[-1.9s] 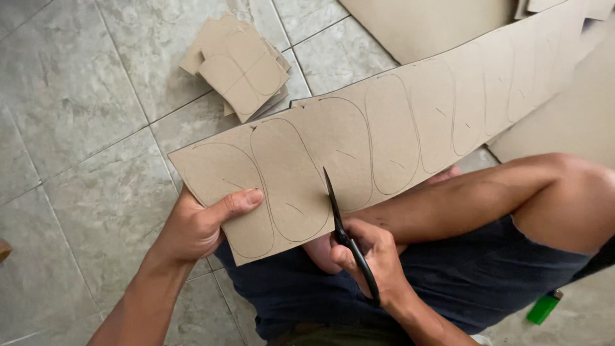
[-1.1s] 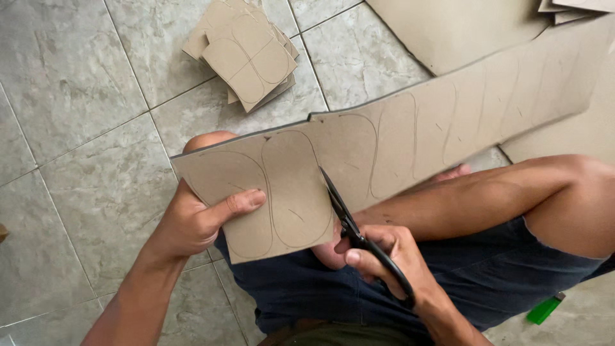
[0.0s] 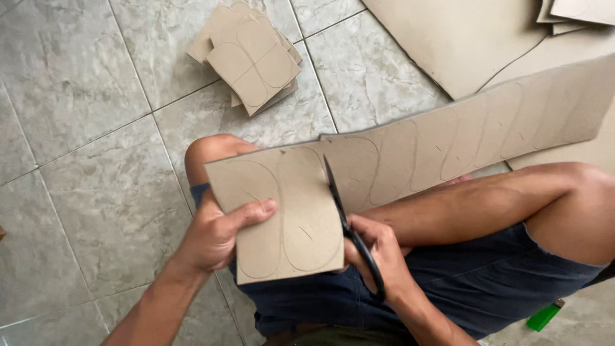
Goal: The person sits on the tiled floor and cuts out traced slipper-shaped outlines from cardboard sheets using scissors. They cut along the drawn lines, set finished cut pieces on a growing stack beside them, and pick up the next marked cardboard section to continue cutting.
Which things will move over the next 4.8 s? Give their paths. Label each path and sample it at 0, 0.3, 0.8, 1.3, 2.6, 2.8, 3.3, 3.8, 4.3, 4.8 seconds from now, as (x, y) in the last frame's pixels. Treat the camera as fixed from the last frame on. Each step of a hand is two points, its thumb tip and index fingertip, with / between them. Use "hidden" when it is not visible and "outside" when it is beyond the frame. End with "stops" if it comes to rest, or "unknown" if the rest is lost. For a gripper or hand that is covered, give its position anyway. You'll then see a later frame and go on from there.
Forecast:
black scissors: (349, 232) (345, 221) (373, 206) (400, 220) (370, 245) (368, 245) (364, 245) (360, 242) (352, 240) (351, 243)
traced cardboard strip with ragged end: (418, 159) (428, 151) (462, 137) (485, 136) (411, 116) (411, 137) (394, 151) (369, 168) (378, 168) (376, 170)
cut cardboard piece with two outlines: hidden (282, 216) (245, 62) stops
left hand: (267, 205)/(268, 173) (266, 209)/(273, 187) (212, 103)/(199, 92) (383, 171)/(391, 157) (259, 181)/(257, 140) (269, 195)/(268, 160) (263, 199)/(258, 153) (262, 198)/(238, 146) (263, 207)/(266, 177) (259, 211)/(264, 178)
right hand: (335, 238)/(330, 239) (335, 219)/(332, 228) (359, 212)/(353, 223) (385, 228)/(376, 227) (353, 274)/(362, 259) (353, 265)/(356, 246) (352, 271)/(352, 248) (347, 256)/(345, 245) (338, 246)/(337, 240) (335, 252)/(332, 244)

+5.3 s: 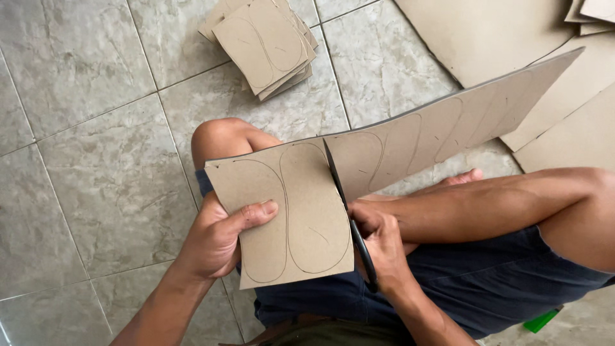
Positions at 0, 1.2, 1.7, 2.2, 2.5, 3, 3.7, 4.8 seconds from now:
black scissors: (351, 221) (401, 217) (395, 226) (388, 241) (390, 248) (390, 250) (384, 238) (368, 218)
traced cardboard strip with ragged end: (413, 149) (443, 131) (416, 88) (427, 105) (432, 138) (432, 156) (423, 167) (410, 153)
cut cardboard piece with two outlines: (285, 213) (237, 28) stops
left hand: (267, 205)/(277, 186) (355, 128)/(378, 126) (289, 163)/(281, 117) (278, 170)/(276, 125) (282, 188)/(270, 138) (282, 194)/(269, 134) (290, 195)/(270, 146) (292, 194)/(302, 169)
right hand: (340, 224)/(334, 225) (393, 232)/(381, 228) (391, 255)/(368, 204) (371, 274)/(373, 245) (368, 270)/(376, 246) (372, 282)/(378, 245) (377, 240)/(371, 229) (350, 222)/(346, 220)

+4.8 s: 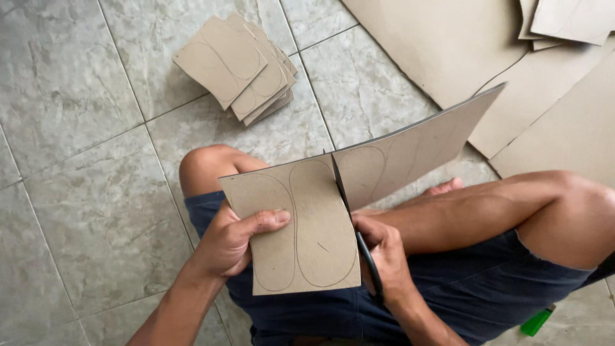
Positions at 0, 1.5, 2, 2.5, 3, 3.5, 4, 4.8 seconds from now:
black scissors: (357, 234) (380, 230) (375, 250) (376, 257) (374, 260) (373, 256) (376, 258) (373, 196)
traced cardboard strip with ragged end: (389, 168) (339, 117) (339, 143) (355, 170) (360, 180) (360, 195) (361, 200) (371, 160)
cut cardboard piece with two outlines: (295, 226) (231, 85) stops
cut cardboard piece with two outlines: hidden hidden hidden hidden hidden hidden (287, 237) (244, 133)
left hand: (280, 215)/(288, 190) (283, 163)/(276, 128) (268, 186)/(262, 148) (270, 207)/(238, 159) (263, 209)/(235, 156) (276, 214)/(282, 166) (281, 214)/(288, 170) (207, 101)/(228, 87)
right hand: (339, 238)/(336, 237) (384, 251)/(358, 216) (360, 277)/(357, 243) (363, 280)/(361, 248) (356, 292)/(367, 263) (356, 261)/(358, 235) (362, 263)/(364, 254) (359, 202)/(361, 217)

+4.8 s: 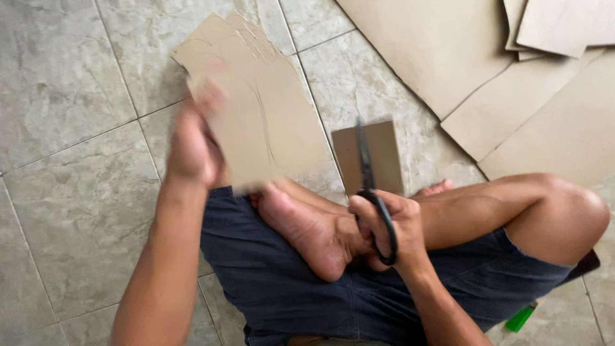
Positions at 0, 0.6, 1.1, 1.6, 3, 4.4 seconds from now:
black scissors: (370, 195) (403, 192) (405, 192) (373, 210) (378, 242) (379, 259)
traced cardboard strip with ragged end: (368, 161) (392, 147) (316, 117) (276, 100) (278, 173) (281, 189)
cut cardboard piece with two outlines: (261, 125) (242, 71) stops
left hand: (209, 97)/(229, 84) (369, 152)/(366, 150) (290, 102)/(290, 112) (269, 143)/(255, 112) (279, 190)/(277, 147) (275, 209)/(272, 164)
right hand: (356, 201)/(357, 216) (392, 195)/(378, 205) (395, 192)/(379, 200) (370, 220)/(356, 205) (367, 266)/(356, 223) (365, 294)/(364, 257)

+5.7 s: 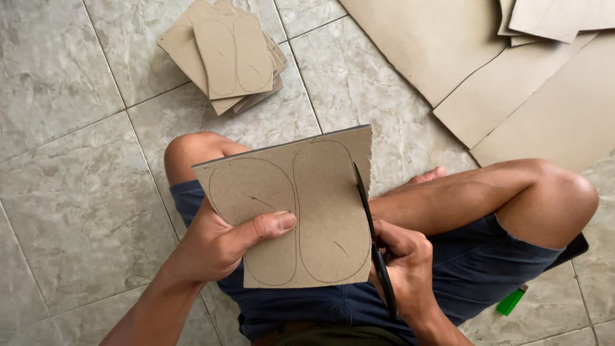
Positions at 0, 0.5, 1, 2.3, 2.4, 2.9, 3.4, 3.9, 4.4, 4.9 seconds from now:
black scissors: (374, 243) (377, 230) (395, 198) (435, 172) (437, 169) (431, 168) (417, 156) (459, 149) (515, 148) (506, 133)
traced cardboard strip with ragged end: (293, 209) (313, 220) (261, 107) (225, 50) stops
thin cardboard scrap: hidden (374, 170) (335, 77) (355, 104) (376, 101) (379, 122) (151, 197) (70, 298) stops
small square traced cardboard piece: (546, 17) (546, 17) (546, 17) (546, 17) (546, 17) (546, 17) (546, 17) (546, 17) (546, 17) outside
left hand: (283, 222)/(285, 184) (299, 225)/(307, 192) (220, 91)/(235, 86) (341, 122)/(336, 117) (359, 119)/(355, 114) (373, 129)/(375, 131) (99, 208)/(110, 203) (236, 166)/(236, 155) (498, 99)/(501, 80) (514, 29)/outside
right hand: (360, 243)/(361, 239) (354, 243)/(353, 219) (382, 199)/(373, 209) (410, 182)/(410, 173) (411, 178)/(411, 169) (414, 174)/(405, 173) (400, 155)/(400, 159) (439, 164)/(437, 166) (516, 153)/(480, 146) (510, 137)/(473, 130)

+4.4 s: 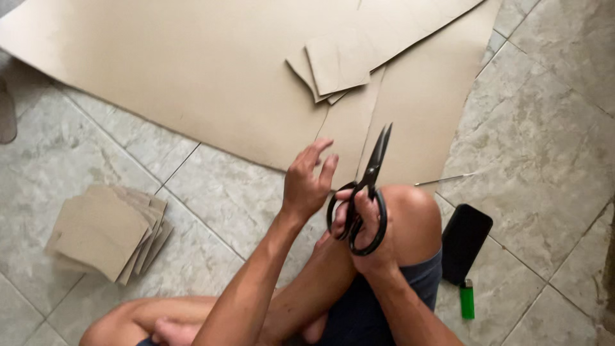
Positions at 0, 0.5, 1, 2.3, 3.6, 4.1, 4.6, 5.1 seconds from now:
black scissors: (365, 190) (356, 179) (358, 180) (341, 180) (288, 298) (264, 329) (276, 336) (275, 345)
small square traced cardboard piece: (337, 63) (335, 66) (247, 143) (102, 231) stops
long traced cardboard strip: (394, 29) (394, 29) (394, 29) (375, 38) (227, 166) (234, 211) (256, 212) (289, 224)
left hand: (333, 158)/(329, 141) (335, 85)/(309, 61) (230, 163)/(233, 157) (326, 91)/(299, 86) (133, 299)/(119, 260) (158, 340)/(142, 308) outside/(140, 312) outside/(150, 321)
right hand: (365, 196)/(342, 199) (358, 183)/(332, 188) (361, 183)/(336, 190) (329, 184)/(320, 192) (302, 323)/(275, 303) outside/(248, 314) outside/(272, 335) outside/(276, 345)

